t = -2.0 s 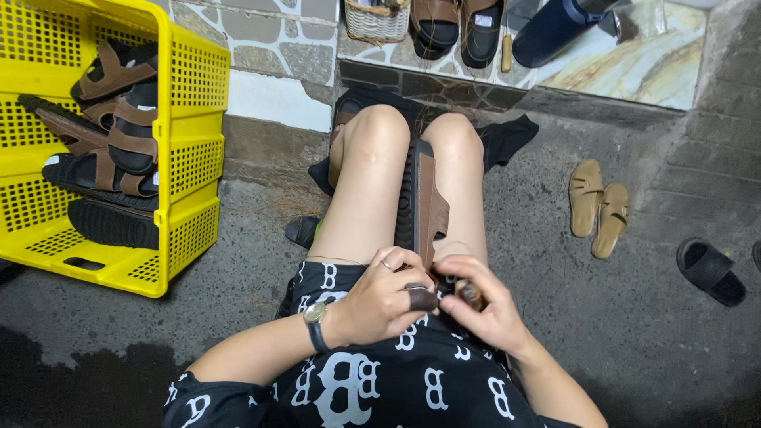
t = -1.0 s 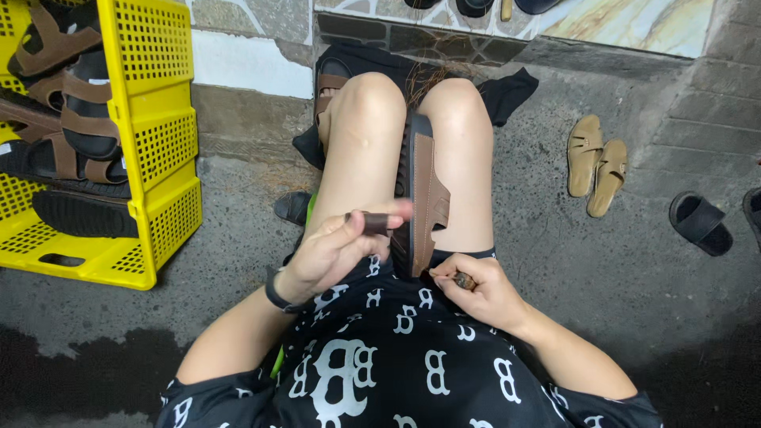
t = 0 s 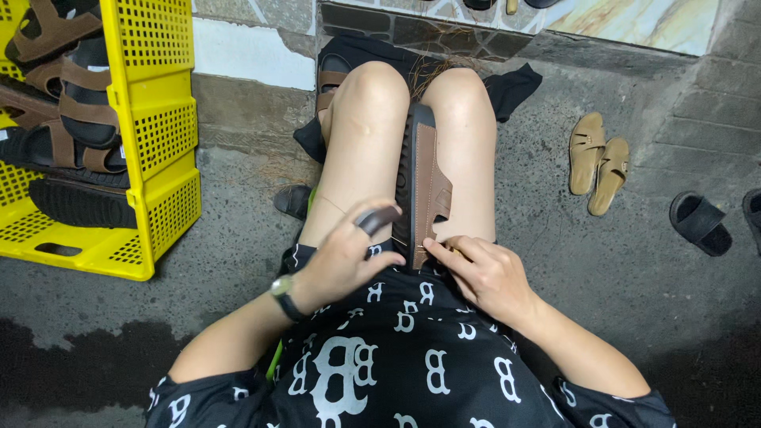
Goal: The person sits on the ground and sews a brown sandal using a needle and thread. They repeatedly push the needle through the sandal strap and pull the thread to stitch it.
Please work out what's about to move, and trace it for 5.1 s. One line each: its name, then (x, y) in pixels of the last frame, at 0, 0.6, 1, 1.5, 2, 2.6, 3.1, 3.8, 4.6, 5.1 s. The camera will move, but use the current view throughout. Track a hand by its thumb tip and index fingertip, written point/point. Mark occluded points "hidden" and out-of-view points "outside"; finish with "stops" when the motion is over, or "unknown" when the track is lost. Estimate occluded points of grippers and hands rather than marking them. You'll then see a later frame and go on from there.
wooden-handled sewing awl: (453, 250) (457, 250) hidden hidden hidden hidden hidden (460, 279) (462, 252) (464, 253)
brown sewing thread: (402, 243) (403, 242) (414, 245) (416, 242) (432, 251) (429, 275) (423, 263) (395, 250) (403, 244) (410, 239)
left hand: (404, 258)/(398, 219) (419, 258)/(414, 225) (426, 261)/(411, 232) (408, 258)/(408, 236) (433, 266)/(424, 253) (400, 279)/(387, 294) (412, 268)/(383, 273) (407, 265)/(376, 253) (415, 267)/(408, 222) (424, 261)/(416, 222)
right hand: (449, 266)/(431, 251) (458, 268)/(440, 251) (439, 263)/(440, 256) (433, 269)/(437, 254) (481, 283)/(458, 261) (477, 285)/(466, 282) (443, 290)/(437, 266) (438, 273)/(431, 273) (453, 269)/(435, 251) (439, 263)/(433, 245)

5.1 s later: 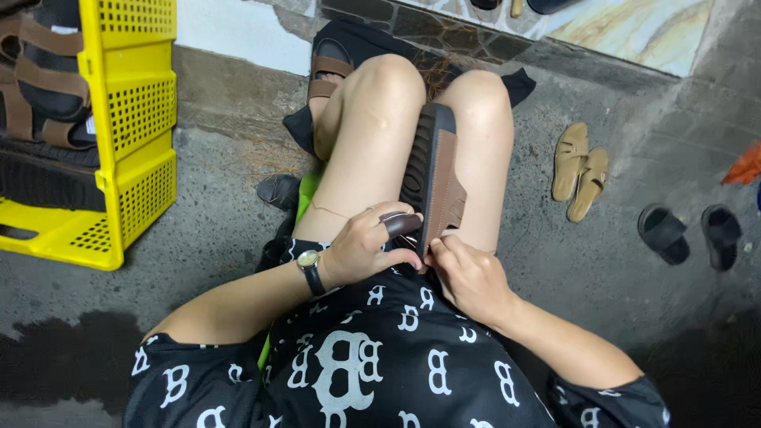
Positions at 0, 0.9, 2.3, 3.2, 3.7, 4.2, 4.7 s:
wooden-handled sewing awl: (465, 260) (467, 261) (469, 289) (463, 267) (468, 248) (470, 247) (467, 254)
brown sewing thread: (407, 240) (414, 252) (409, 253) (404, 244) (379, 227) (379, 227) (405, 238)
left hand: (425, 265)/(419, 226) (417, 268)/(414, 250) (387, 227)/(416, 242) (333, 267)/(336, 248) unknown
right hand: (438, 267)/(432, 249) (455, 276)/(439, 257) (447, 289)/(440, 285) (463, 277)/(459, 252) (458, 267)/(439, 246) (462, 271)/(439, 250) (466, 273)/(440, 247)

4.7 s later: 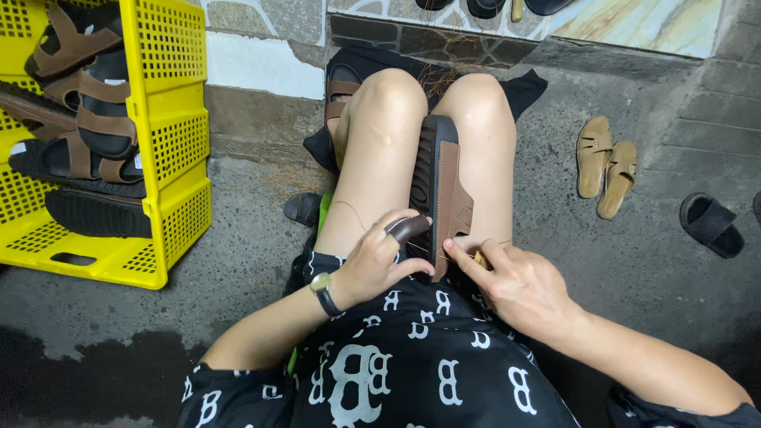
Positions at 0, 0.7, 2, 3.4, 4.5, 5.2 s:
wooden-handled sewing awl: (479, 258) hidden (471, 273) (478, 266) (478, 248) hidden
brown sewing thread: (416, 246) (433, 262) (451, 264) (409, 252) (416, 247) (429, 250)
left hand: (436, 273)/(430, 225) (437, 282)/(417, 266) (445, 292)/(425, 292) (422, 262)/(393, 254) (430, 263)/(426, 222) (438, 265)/(415, 245)
right hand: (479, 276)/(452, 252) (459, 274)/(460, 265) (473, 277)/(463, 268) (450, 268)/(447, 269) (474, 268)/(450, 248) (461, 268)/(457, 253)

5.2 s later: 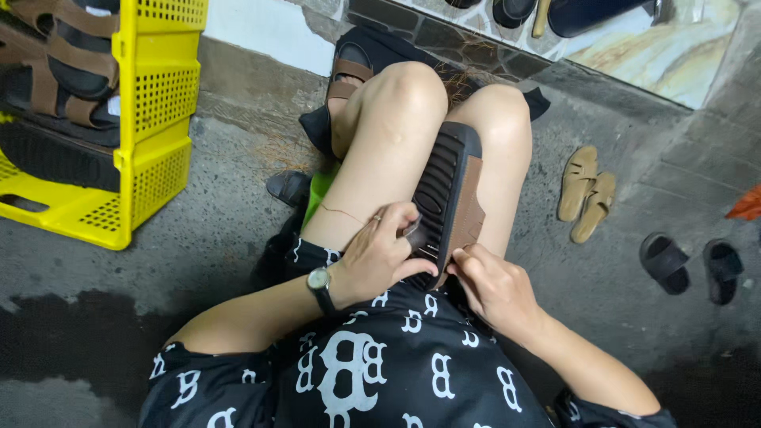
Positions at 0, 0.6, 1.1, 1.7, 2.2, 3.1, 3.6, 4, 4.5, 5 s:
wooden-handled sewing awl: hidden hidden (462, 283) (475, 279) (699, 312) (479, 270) (479, 268) (482, 252) hidden hidden
brown sewing thread: (426, 252) (427, 255) (450, 265) (447, 261) (524, 261) (419, 249) (410, 231) (419, 240) (421, 234) (434, 245)
left hand: (436, 269)/(414, 245) (421, 272)/(423, 243) (435, 276)/(418, 283) (440, 288)/(416, 276) (429, 294)/(416, 255) (421, 255)/(388, 236) (374, 199)/(371, 155) (432, 268)/(433, 215) (437, 261)/(438, 215) (421, 262)/(436, 253)
right hand: (455, 275)/(453, 259) (457, 278)/(449, 260) (479, 304)/(458, 289) (490, 285)/(479, 271) (688, 311)/(678, 281) (458, 268)/(448, 263) (476, 277)/(462, 253) (472, 272)/(453, 249) (458, 268)/(446, 245) (456, 268)/(454, 252)

